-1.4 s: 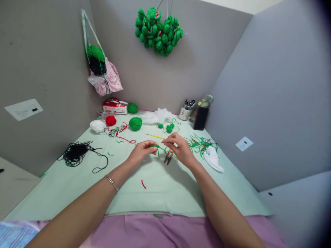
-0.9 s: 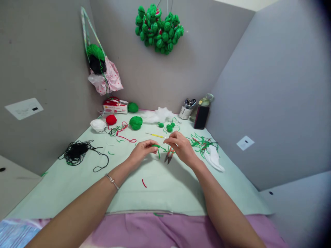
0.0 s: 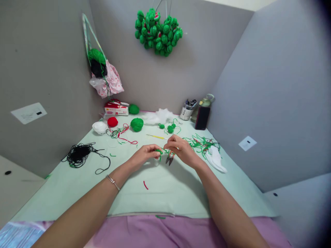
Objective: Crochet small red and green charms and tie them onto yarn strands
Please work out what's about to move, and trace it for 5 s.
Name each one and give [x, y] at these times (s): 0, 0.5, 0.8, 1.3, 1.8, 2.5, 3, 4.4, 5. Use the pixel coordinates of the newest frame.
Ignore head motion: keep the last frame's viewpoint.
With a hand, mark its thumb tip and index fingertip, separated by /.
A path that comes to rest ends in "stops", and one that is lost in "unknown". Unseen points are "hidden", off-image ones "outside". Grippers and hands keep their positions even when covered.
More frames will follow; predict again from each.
small green crocheted charm with yarn tail: [159, 151] [159, 150] [159, 150] [159, 151] [157, 146] [155, 147] [155, 146] [148, 140] [145, 138]
left hand: [161, 154]/[162, 153] [162, 152]/[163, 151] [162, 153]/[163, 152] [161, 153]/[162, 152] [160, 148]/[160, 149] [159, 148]/[157, 149] [158, 147]/[158, 149] [152, 141]/[151, 139] [148, 139]/[147, 137]
right hand: [168, 146]/[163, 150] [169, 145]/[164, 148] [169, 145]/[164, 148] [167, 147]/[163, 151] [161, 149]/[157, 148] [160, 150]/[155, 151] [157, 149]/[155, 149] [184, 161]/[185, 163] [205, 170]/[205, 171]

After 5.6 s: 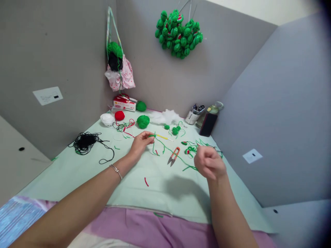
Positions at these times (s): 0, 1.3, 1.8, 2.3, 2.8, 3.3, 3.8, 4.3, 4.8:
small green crocheted charm with yarn tail: [153, 136] [164, 147] [165, 148] [165, 149] [164, 148] [165, 145] [163, 144] stops
left hand: [156, 137]/[153, 135] [165, 148]/[164, 147] [165, 150]/[164, 148] [165, 152]/[164, 150] [165, 148]/[163, 148] [165, 147]/[163, 146] [163, 146]/[159, 146] [163, 145]/[158, 145] [163, 144]/[158, 143]
right hand: [202, 160]/[199, 162] [167, 147]/[167, 148] [168, 147]/[166, 148] [168, 150]/[166, 150] [167, 150]/[163, 148] [166, 149]/[168, 149] [169, 149]/[167, 152] stops

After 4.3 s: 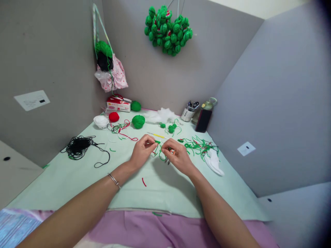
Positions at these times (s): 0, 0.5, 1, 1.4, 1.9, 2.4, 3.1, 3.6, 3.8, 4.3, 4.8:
small green crocheted charm with yarn tail: [157, 143] [157, 142] [160, 145] [161, 145] [159, 145] [159, 145] [159, 147] [161, 147] [160, 145] [160, 147] [161, 150]
left hand: [158, 144]/[153, 145] [158, 143]/[153, 142] [162, 147]/[162, 145] [162, 147]/[160, 146] [162, 147]/[162, 145] [161, 147]/[162, 147] [162, 149]/[164, 149] [162, 148]/[162, 147] [162, 146]/[161, 147] [163, 147]/[160, 147] [164, 153]/[163, 154]
right hand: [164, 150]/[163, 153] [164, 148]/[164, 152] [164, 146]/[162, 148] [164, 147]/[163, 148] [171, 142]/[167, 135] [170, 143]/[166, 145] [169, 145]/[165, 147] [166, 146]/[163, 146] [166, 145]/[163, 147] [160, 150]/[163, 147] [165, 148]/[164, 148]

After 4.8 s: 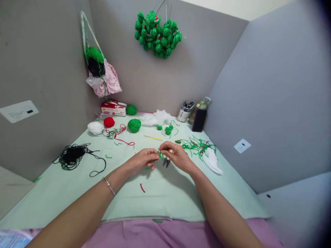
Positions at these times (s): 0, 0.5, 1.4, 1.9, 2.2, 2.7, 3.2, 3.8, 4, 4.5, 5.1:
small green crocheted charm with yarn tail: [158, 154] [160, 152] [153, 158] [154, 157] [150, 157] [152, 157] [154, 159] [155, 152] [157, 153] [159, 152] [160, 153]
silver yarn needle: [162, 144] [163, 141] hidden hidden hidden hidden [236, 111] [164, 150] stops
left hand: [161, 156]/[160, 158] [160, 152]/[163, 151] [159, 155]/[157, 157] [159, 154]/[159, 156] [158, 159]/[158, 162] [157, 160]/[160, 159] [157, 162]/[160, 161] [159, 156]/[157, 152] [160, 156]/[156, 153] [161, 154]/[161, 151] [161, 154]/[163, 153]
right hand: [161, 151]/[161, 152] [164, 145]/[161, 146] [157, 154]/[151, 156] [157, 152]/[157, 155] [156, 154]/[156, 160] [174, 139]/[175, 144] [232, 115]/[232, 122] [164, 151]/[166, 150] [161, 155]/[161, 153] [168, 151]/[164, 151] [172, 150]/[166, 151]

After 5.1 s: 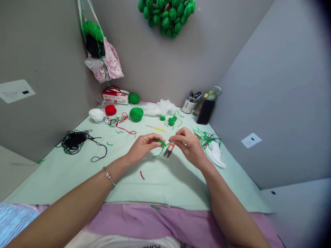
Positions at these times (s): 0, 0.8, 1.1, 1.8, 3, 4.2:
small green crocheted charm with yarn tail: [161, 143] [161, 142] [158, 144] [157, 149] [164, 149] [162, 147]
silver yarn needle: [168, 142] [166, 142] [182, 136] [232, 116] [169, 147] [167, 146]
left hand: [163, 144]/[165, 143] [162, 144]/[163, 143] [163, 147]/[160, 144] [160, 154]/[158, 150] [164, 149]/[167, 148] [163, 148]/[166, 147]
right hand: [174, 140]/[168, 141] [168, 142]/[166, 141] [163, 146]/[159, 146] [224, 120]/[223, 121] [174, 145]/[170, 148] [172, 145]/[167, 147]

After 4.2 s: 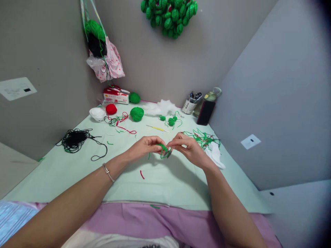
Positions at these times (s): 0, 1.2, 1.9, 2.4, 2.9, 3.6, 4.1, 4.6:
silver yarn needle: [167, 146] [168, 146] [168, 147] [167, 147] hidden hidden [188, 131] [169, 145]
right hand: [172, 145]/[167, 147] [175, 145]/[170, 147] [173, 146]/[168, 148] [170, 147]/[167, 148] [165, 145]/[163, 146] [201, 124]/[200, 128] [193, 130]/[192, 130] [175, 143]/[170, 145]

